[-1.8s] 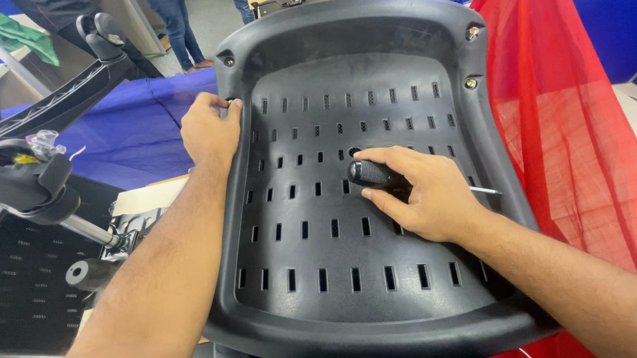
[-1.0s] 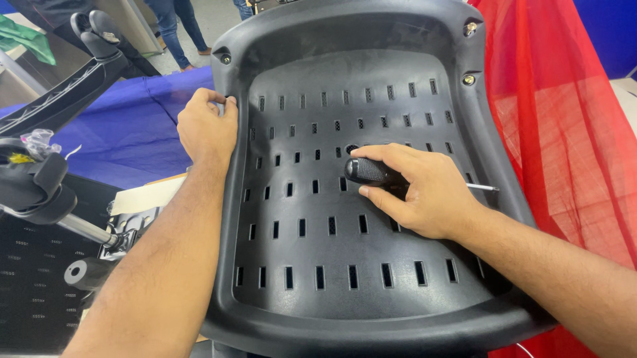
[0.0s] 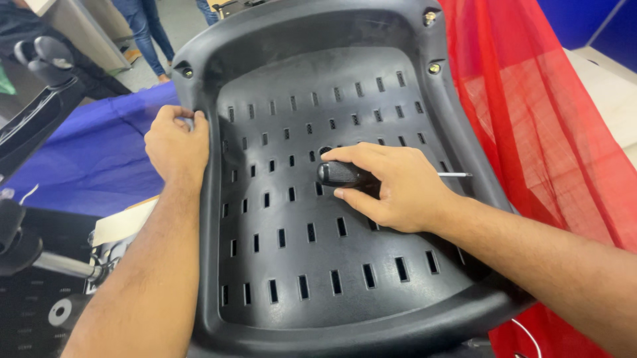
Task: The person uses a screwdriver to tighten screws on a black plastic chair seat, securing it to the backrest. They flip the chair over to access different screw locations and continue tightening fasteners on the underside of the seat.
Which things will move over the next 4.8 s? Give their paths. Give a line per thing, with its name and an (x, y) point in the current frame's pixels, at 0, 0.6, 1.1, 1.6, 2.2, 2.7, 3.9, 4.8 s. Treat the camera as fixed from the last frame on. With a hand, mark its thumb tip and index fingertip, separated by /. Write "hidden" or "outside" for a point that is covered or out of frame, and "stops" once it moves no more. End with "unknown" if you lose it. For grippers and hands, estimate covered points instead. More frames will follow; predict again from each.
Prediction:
small metal screw: hidden hidden hidden hidden (173, 78) (181, 64) (192, 65) (182, 60)
left hand: (200, 116)/(190, 119) (203, 116)/(187, 120) (200, 119)/(191, 119) (198, 116)/(187, 114) (170, 93)/(166, 76) (187, 65)/(178, 56) (194, 67)/(189, 60) (188, 61)/(181, 56)

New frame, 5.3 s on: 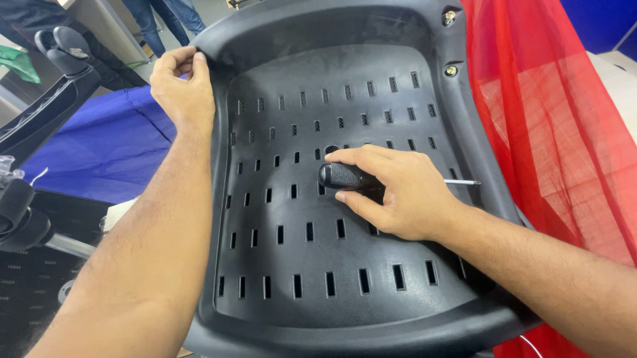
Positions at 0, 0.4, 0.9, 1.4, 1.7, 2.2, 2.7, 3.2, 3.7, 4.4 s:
left hand: (198, 57)/(192, 51) (198, 57)/(191, 53) (193, 61)/(191, 54) (193, 63)/(189, 55) (191, 59)/(185, 52) (193, 64)/(187, 58) (193, 59)/(186, 54) (195, 63)/(176, 60) (181, 62)/(178, 57) (185, 56)/(182, 44)

